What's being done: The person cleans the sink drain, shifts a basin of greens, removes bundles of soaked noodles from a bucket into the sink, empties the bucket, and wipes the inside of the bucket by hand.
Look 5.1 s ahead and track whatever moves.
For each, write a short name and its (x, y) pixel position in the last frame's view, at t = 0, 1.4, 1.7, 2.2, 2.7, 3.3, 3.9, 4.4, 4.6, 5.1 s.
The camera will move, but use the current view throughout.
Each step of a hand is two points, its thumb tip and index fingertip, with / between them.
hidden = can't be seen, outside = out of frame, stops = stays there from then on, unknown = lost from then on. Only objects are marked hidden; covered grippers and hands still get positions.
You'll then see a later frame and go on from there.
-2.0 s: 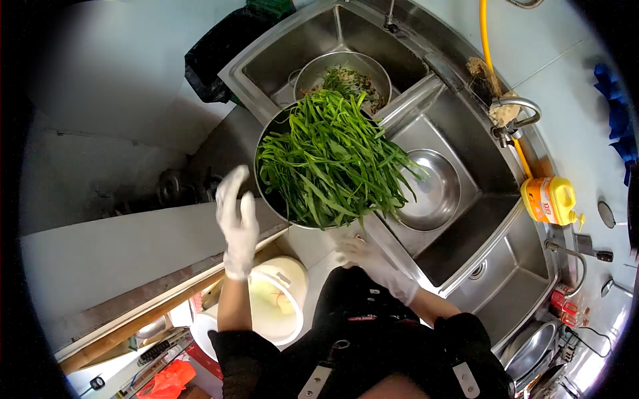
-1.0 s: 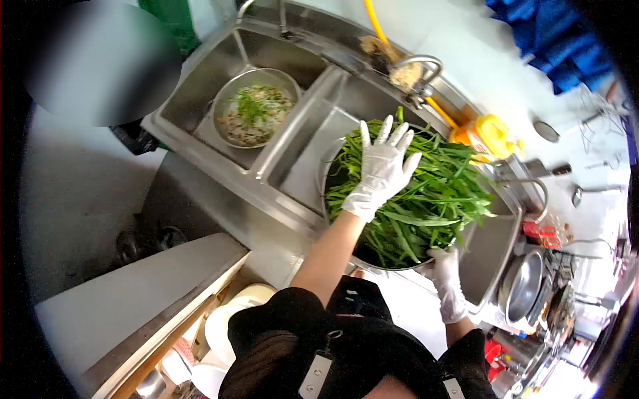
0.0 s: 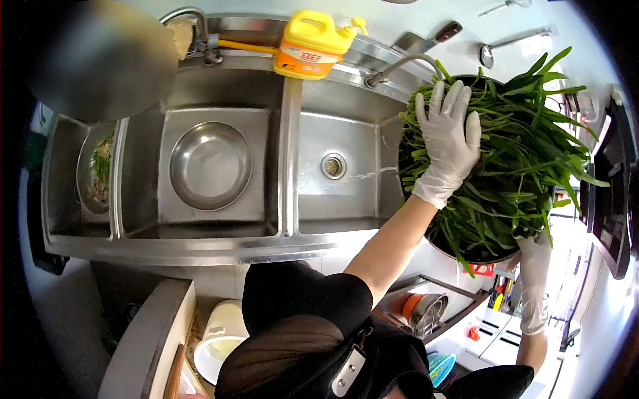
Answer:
steel basin of leafy greens: (483, 170) (508, 154) (511, 151) (510, 151) (514, 157) (520, 159) (505, 166) (428, 194) (420, 203) (411, 213)
left hand: (474, 114)/(466, 90) (473, 90)/(466, 67) (473, 84)/(465, 60) (472, 80)/(464, 56) (474, 86)/(467, 62) (483, 93)/(475, 69) (487, 100)/(481, 78) (488, 199)/(491, 174) (469, 134)/(468, 126) (313, 164)/(314, 164)
right hand: (523, 234)/(522, 228) (542, 239)/(547, 209) (544, 240)/(555, 208) (544, 242)/(553, 211) (547, 241)/(550, 216) (548, 245)/(549, 223) (538, 243)/(543, 224) (430, 247)/(427, 238) (429, 254)/(428, 248) (432, 254)/(432, 249)

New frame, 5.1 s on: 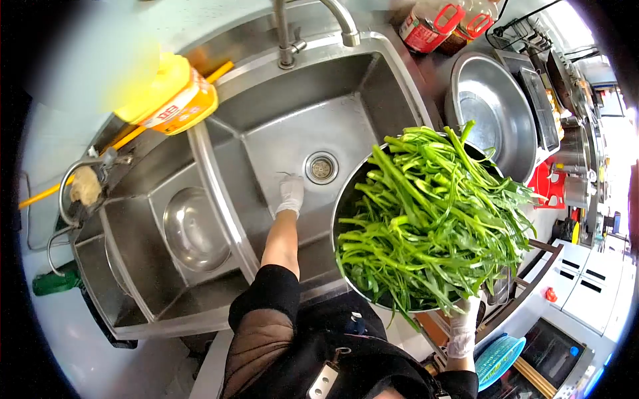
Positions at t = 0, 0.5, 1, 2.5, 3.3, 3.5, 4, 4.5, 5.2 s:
steel basin of leafy greens: (423, 221) (414, 215) (401, 204) (421, 241) (274, 269) (300, 285) (492, 197) (524, 133) (507, 128)
thin green vegetable scrap: (287, 177) (296, 165) hidden hidden hidden hidden hidden hidden hidden
left hand: (296, 182)/(298, 180) (285, 156)/(285, 150) (271, 255)/(257, 236) (328, 273)/(326, 237) (275, 348)/(274, 345) (268, 363)/(274, 358) (436, 282)/(436, 280) (511, 208)/(505, 189) (278, 318)/(277, 305)
right hand: (459, 283)/(462, 270) (447, 272)/(446, 262) (438, 268)/(435, 256) (453, 283)/(450, 274) (351, 294)/(342, 285) (376, 330)/(367, 308) (519, 267)/(508, 259) (538, 192)/(536, 185) (513, 176)/(514, 178)

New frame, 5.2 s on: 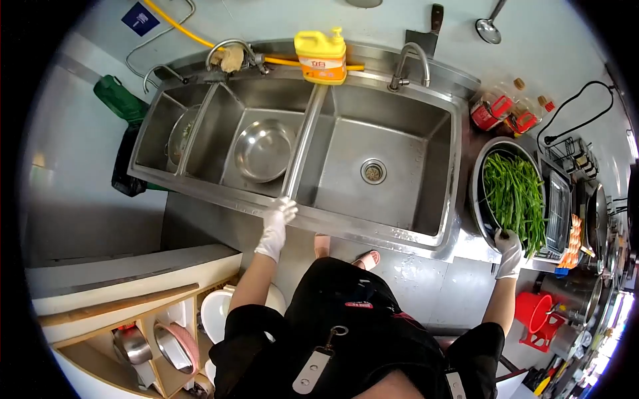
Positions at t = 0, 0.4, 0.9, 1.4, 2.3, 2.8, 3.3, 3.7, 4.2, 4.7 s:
shallow empty steel basin: (265, 151) (265, 151) (265, 151) (255, 145) (356, 134) (378, 135) (385, 133) (386, 141) (342, 177) (352, 186)
left hand: (284, 201)/(288, 198) (247, 168)/(249, 169) (261, 186)/(259, 184) (232, 161)/(231, 162) (312, 199)/(306, 206) (321, 229)/(321, 231) (321, 245)/(319, 251) (301, 218)/(271, 198) (284, 202)/(272, 183) (303, 192)/(299, 168)
right hand: (497, 229)/(499, 235) (497, 224)/(501, 224) (510, 238)/(493, 240) (422, 215)/(412, 221) (402, 141)/(400, 141) (443, 133)/(436, 129) (459, 110)/(453, 101) (455, 131)/(456, 113) (405, 148)/(396, 140) (348, 198)/(346, 192)

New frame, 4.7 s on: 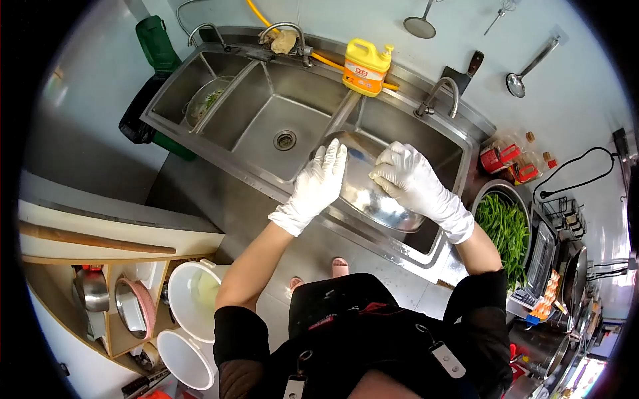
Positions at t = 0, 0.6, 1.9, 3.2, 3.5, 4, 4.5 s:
shallow empty steel basin: (371, 183) (346, 168) (196, 303) (165, 376) (155, 367) (143, 355) (135, 325)
white rectangular plastic containers: hidden hidden (117, 337) (126, 322) (128, 319) stops
left hand: (334, 170)/(339, 147) (295, 171)/(286, 143) (207, 348)/(211, 343) (178, 395)/(179, 392) (166, 388)/(168, 385) (150, 377)/(153, 374) (136, 342)/(139, 341)
right hand: (381, 181)/(381, 175) (417, 177)/(417, 174) (206, 299)/(209, 296) (133, 312)/(137, 309) (135, 309)/(135, 305) (134, 305)/(133, 301) (126, 308)/(128, 303)

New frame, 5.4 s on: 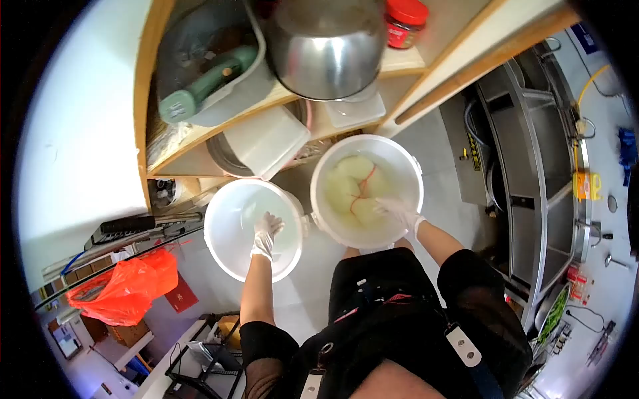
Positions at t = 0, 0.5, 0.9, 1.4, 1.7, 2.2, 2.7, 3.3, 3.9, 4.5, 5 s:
white plastic soaking bucket: (365, 192) (365, 192) (365, 192) (367, 191) (371, 191) (390, 201) (429, 220) (454, 233) (463, 233) stops
noodle bundle with red tie: (365, 205) (365, 205) (365, 205) (365, 205) (377, 203) (392, 210) (425, 226) (443, 238) (440, 239) (440, 239) (438, 233)
left hand: (266, 210)/(275, 215) (319, 270)/(319, 274) (357, 263)/(355, 265) (357, 247)/(354, 247) (370, 242)/(364, 238) (389, 251)/(386, 246) (419, 264)/(413, 263) (452, 275)/(451, 274) (454, 259)/(448, 260) (440, 234)/(432, 232) (439, 236)/(431, 235)
right hand: (375, 198)/(372, 204) (421, 213)/(422, 218) (433, 207)/(434, 209) (417, 196)/(420, 195) (419, 198)/(416, 199) (437, 212)/(432, 211) (475, 244)/(470, 242) (498, 247)/(495, 248) (495, 241)/(495, 239) (442, 234)/(442, 234) (444, 237)/(443, 237)

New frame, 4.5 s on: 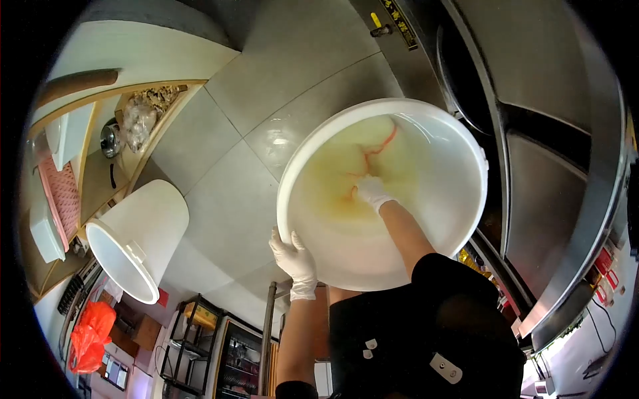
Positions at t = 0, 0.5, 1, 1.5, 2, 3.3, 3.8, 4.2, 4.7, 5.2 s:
noodle bundle with red tie: (365, 190) (359, 180) (369, 192) (404, 250) (404, 309) outside (624, 237) (566, 154) hidden hidden
left hand: (293, 232)/(274, 229) (295, 233)/(279, 231) (297, 232)/(284, 233) (305, 310)/(290, 304) (276, 337)/(278, 334) (276, 325)/(273, 323) (351, 318)/(341, 307) (327, 316)/(313, 310) (305, 241)/(277, 241) (302, 239)/(278, 238)
right hand: (357, 188)/(360, 186) (359, 195)/(359, 194) (394, 228)/(393, 224) (423, 289)/(425, 278) (434, 354)/(447, 342) unknown

